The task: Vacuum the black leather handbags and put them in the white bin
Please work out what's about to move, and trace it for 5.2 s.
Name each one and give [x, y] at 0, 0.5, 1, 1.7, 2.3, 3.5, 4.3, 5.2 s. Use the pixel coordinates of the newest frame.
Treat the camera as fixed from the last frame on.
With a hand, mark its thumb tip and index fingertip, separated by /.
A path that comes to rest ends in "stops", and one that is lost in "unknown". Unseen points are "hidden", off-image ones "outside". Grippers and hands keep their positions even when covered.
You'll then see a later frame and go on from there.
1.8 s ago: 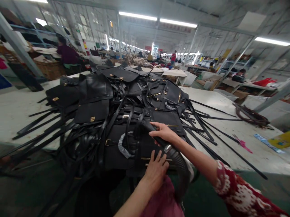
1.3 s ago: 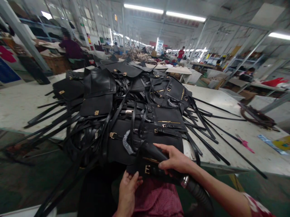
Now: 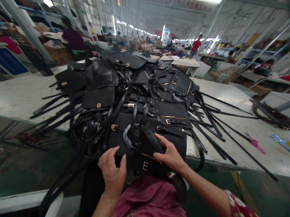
black vacuum nozzle with hose: [154, 142] [164, 149] [165, 150] [159, 153] [153, 135] [140, 178] [140, 170] [146, 169]
black leather handbag with gold zipper: [143, 145] [148, 146] [150, 147] [148, 145] [145, 144] [147, 150] stops
left hand: [125, 155]/[121, 148] [140, 138]/[140, 144] [144, 139]/[144, 144] [111, 162]/[114, 162] [123, 154]/[122, 155] [124, 166]/[122, 163] [128, 165]/[127, 161] [134, 164]/[132, 161]
right hand: [156, 155]/[154, 134] [166, 166]/[166, 144] [166, 166]/[166, 145] [163, 169]/[156, 145] [152, 147]/[153, 127] [146, 198]/[135, 168] [143, 189]/[137, 158] [151, 190]/[146, 159]

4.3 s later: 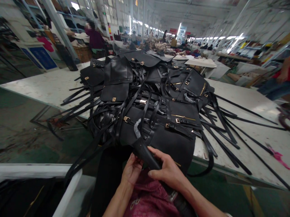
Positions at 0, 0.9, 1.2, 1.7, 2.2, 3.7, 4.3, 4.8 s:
black vacuum nozzle with hose: [150, 159] [155, 159] [158, 167] [166, 154] [166, 165] [192, 145] [185, 148] [163, 144]
black leather handbag with gold zipper: [156, 142] [157, 142] [157, 140] [158, 140] [161, 140] [156, 150] [142, 150] [127, 150]
left hand: [137, 154]/[136, 151] [143, 153]/[141, 151] [143, 155]/[142, 152] [143, 152]/[140, 151] [148, 155]/[144, 150] [137, 152]/[133, 149] unknown
right hand: [151, 174]/[147, 148] [158, 177]/[155, 150] [165, 190]/[158, 159] [169, 173]/[166, 147] [166, 191]/[163, 156] [191, 153]/[189, 135] [187, 161]/[181, 139] [163, 152]/[155, 135]

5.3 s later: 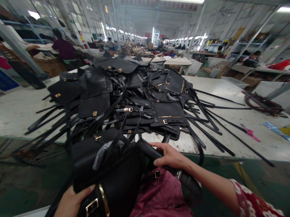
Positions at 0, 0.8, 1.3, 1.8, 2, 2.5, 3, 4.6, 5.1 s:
black vacuum nozzle with hose: [152, 154] [153, 148] [185, 143] [177, 149] [167, 149] [167, 149] [168, 148] hidden hidden
black leather handbag with gold zipper: [109, 175] [105, 175] [121, 159] [135, 145] [141, 139] [141, 142] [140, 144] hidden hidden
left hand: [98, 186]/[93, 178] [92, 181]/[89, 175] unknown
right hand: [153, 163]/[146, 144] [148, 155]/[147, 136] [183, 154]/[184, 134] [180, 164]/[176, 141] [169, 164]/[166, 143] stops

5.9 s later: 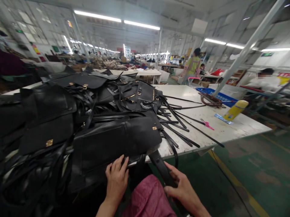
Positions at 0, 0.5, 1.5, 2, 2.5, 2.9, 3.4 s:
black vacuum nozzle with hose: [164, 172] [141, 167] [114, 168] [87, 205] [83, 196] [91, 216] [129, 153]
black leather handbag with gold zipper: [116, 146] [118, 148] [122, 147] [121, 150] [121, 150] [122, 151] [118, 159]
left hand: [125, 169]/[128, 159] [120, 177]/[127, 165] [120, 191]/[124, 180] [88, 210]/[82, 199] [87, 202]/[86, 196] [90, 205]/[86, 204] [85, 204]/[85, 195]
right hand: [167, 192]/[162, 164] [142, 180]/[140, 158] [117, 183]/[113, 157] outside/[83, 201] outside/[80, 184] outside/[86, 203] [126, 164]/[128, 143]

